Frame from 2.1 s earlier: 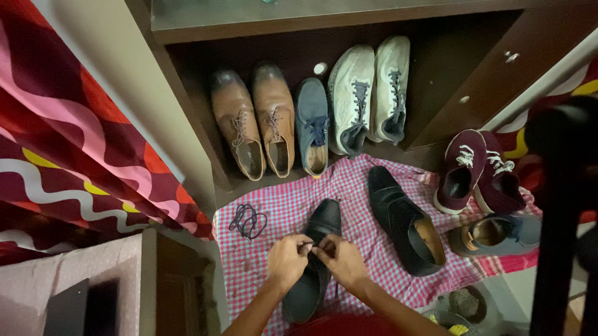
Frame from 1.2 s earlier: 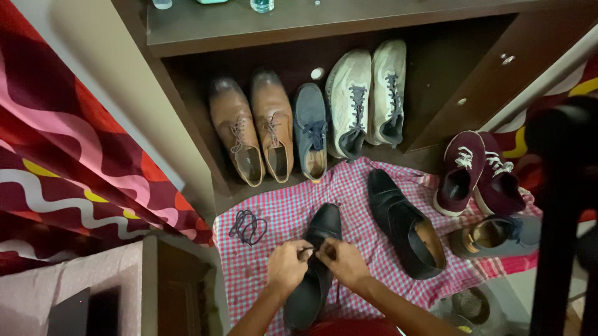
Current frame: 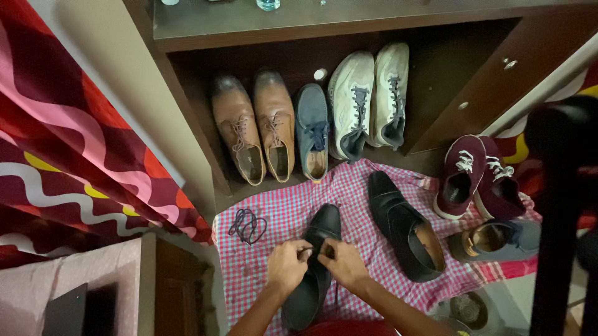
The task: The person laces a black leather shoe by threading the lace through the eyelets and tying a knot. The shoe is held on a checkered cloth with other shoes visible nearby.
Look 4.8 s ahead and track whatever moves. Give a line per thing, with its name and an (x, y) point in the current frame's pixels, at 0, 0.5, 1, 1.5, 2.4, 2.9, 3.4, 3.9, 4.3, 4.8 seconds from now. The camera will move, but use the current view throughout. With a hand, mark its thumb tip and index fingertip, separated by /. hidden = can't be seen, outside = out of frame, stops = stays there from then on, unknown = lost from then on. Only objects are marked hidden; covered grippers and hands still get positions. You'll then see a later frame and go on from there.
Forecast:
black shoelace: (316, 250) (315, 250) (315, 249) (316, 249) (328, 251) (332, 248) (330, 252) (328, 251) (329, 252) (320, 246)
right hand: (319, 257)/(325, 255) (318, 257)/(322, 256) (320, 259)/(325, 256) (318, 257)/(322, 254) (334, 247)/(332, 247) (366, 230)/(366, 233) (343, 254)/(348, 259) (347, 249)/(345, 253) (350, 249)/(346, 250) (327, 250)/(328, 249)

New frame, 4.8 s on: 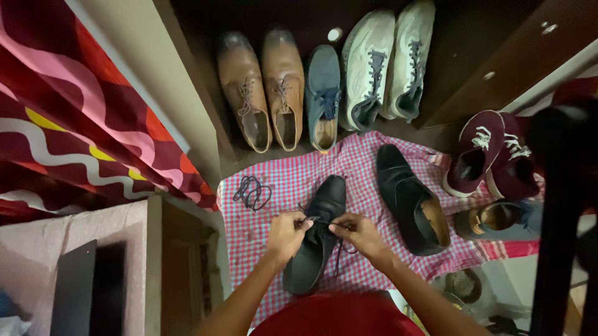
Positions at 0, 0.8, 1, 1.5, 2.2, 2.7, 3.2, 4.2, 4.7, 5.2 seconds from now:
left hand: (311, 222)/(305, 221) (302, 234)/(299, 221) (305, 231)/(304, 214) (299, 232)/(307, 217) (298, 229)/(305, 216) (296, 230)/(303, 214) (293, 233)/(302, 217) (296, 229)/(301, 215) (307, 220)/(302, 222) (304, 217)/(303, 219)

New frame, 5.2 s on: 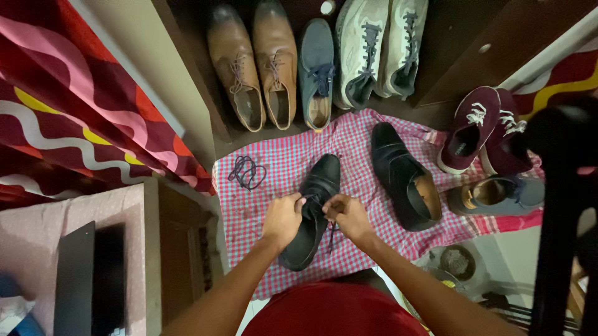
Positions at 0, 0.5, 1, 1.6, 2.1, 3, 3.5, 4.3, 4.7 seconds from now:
black shoelace: (321, 205) (336, 210) (349, 204) (341, 195) (341, 195) (334, 188) (298, 215) (322, 192) (317, 196)
left hand: (303, 198)/(301, 201) (302, 197)/(298, 198) (302, 196)/(299, 198) (300, 203)/(302, 195) (297, 205)/(302, 194) (301, 203)/(302, 198) (301, 205)/(302, 201) (302, 207)/(310, 194) (300, 211)/(310, 198)
right hand: (325, 209)/(325, 210) (345, 203)/(347, 204) (391, 197)/(393, 201) (385, 150)/(393, 141) (313, 218)/(327, 206) (323, 203)/(330, 203) (281, 258)/(282, 258) (328, 189)/(327, 187) (323, 195)/(322, 193)

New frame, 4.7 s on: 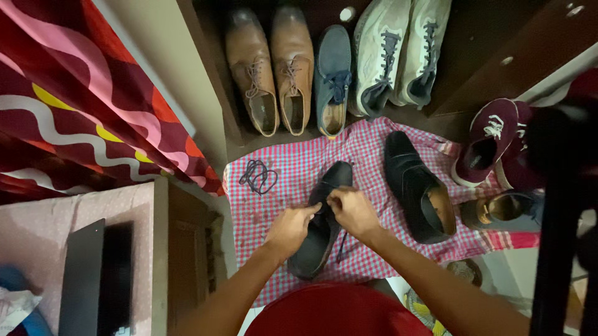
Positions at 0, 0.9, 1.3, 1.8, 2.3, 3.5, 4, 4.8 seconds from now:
left hand: (308, 216)/(319, 204) (308, 214)/(320, 204) (307, 215)/(321, 203) (307, 215)/(319, 205) (307, 216)/(319, 205) (321, 201)/(321, 194) (327, 198)/(326, 196) (322, 197)/(324, 196)

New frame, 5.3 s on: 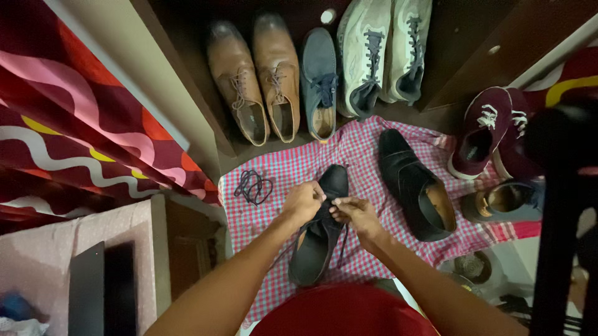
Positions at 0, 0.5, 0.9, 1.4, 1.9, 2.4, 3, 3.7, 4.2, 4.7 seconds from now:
black shoelace: (328, 202) (322, 205) (323, 209) (324, 210) (325, 209) (326, 209) (322, 213) stops
left hand: (322, 198)/(319, 198) (321, 208)/(318, 204) (326, 217)/(320, 210) (325, 220)/(318, 211) stops
right hand: (339, 203)/(336, 203) (328, 206)/(327, 202) (326, 207)/(325, 207) (328, 204)/(330, 206) (328, 202)/(331, 206) (329, 201)/(330, 205) (322, 213)/(326, 211) (324, 203)/(326, 206) (319, 210)/(321, 209) (320, 210)/(323, 210)

